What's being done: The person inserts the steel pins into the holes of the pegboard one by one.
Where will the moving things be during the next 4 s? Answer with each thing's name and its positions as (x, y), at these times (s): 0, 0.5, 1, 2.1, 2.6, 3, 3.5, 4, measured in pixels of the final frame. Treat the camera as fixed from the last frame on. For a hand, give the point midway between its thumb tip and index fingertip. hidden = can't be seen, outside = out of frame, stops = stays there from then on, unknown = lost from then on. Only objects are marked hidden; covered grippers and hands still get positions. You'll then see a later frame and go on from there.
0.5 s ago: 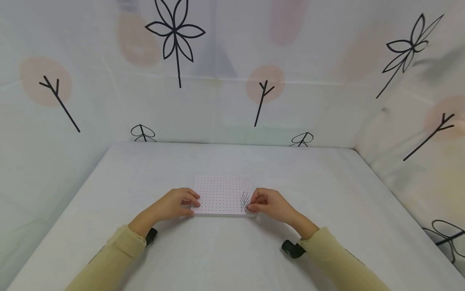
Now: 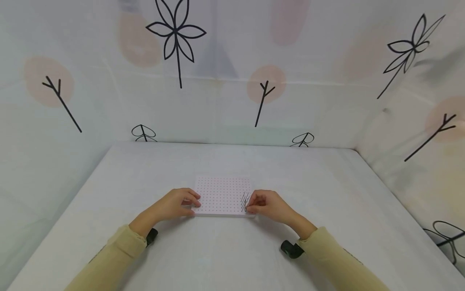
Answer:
right hand: (255, 210) (254, 211) (259, 211) (277, 211) stops

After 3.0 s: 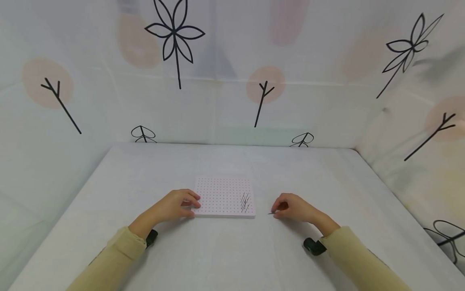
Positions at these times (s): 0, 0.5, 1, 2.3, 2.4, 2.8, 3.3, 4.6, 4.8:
thin steel pin: (275, 213) (276, 212) (275, 210) (265, 196) (264, 196) (259, 198) (253, 198) stops
right hand: (280, 215) (281, 215) (280, 212) (272, 199) (270, 199) (266, 197) (262, 197) (258, 199) (260, 200)

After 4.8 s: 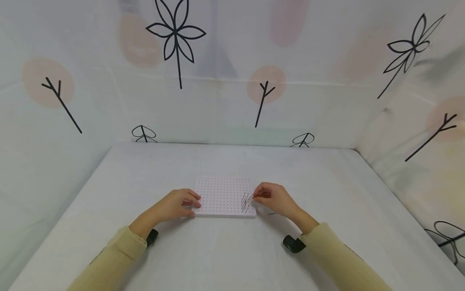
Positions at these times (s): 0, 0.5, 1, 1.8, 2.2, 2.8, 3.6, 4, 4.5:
thin steel pin: (273, 213) (273, 213) (273, 213) (275, 213) (276, 214) (274, 207) (268, 199) (263, 198) (257, 200)
right hand: (260, 200) (269, 203) (275, 206) (280, 216) (281, 217) (280, 208) (275, 201) (270, 199) (265, 198)

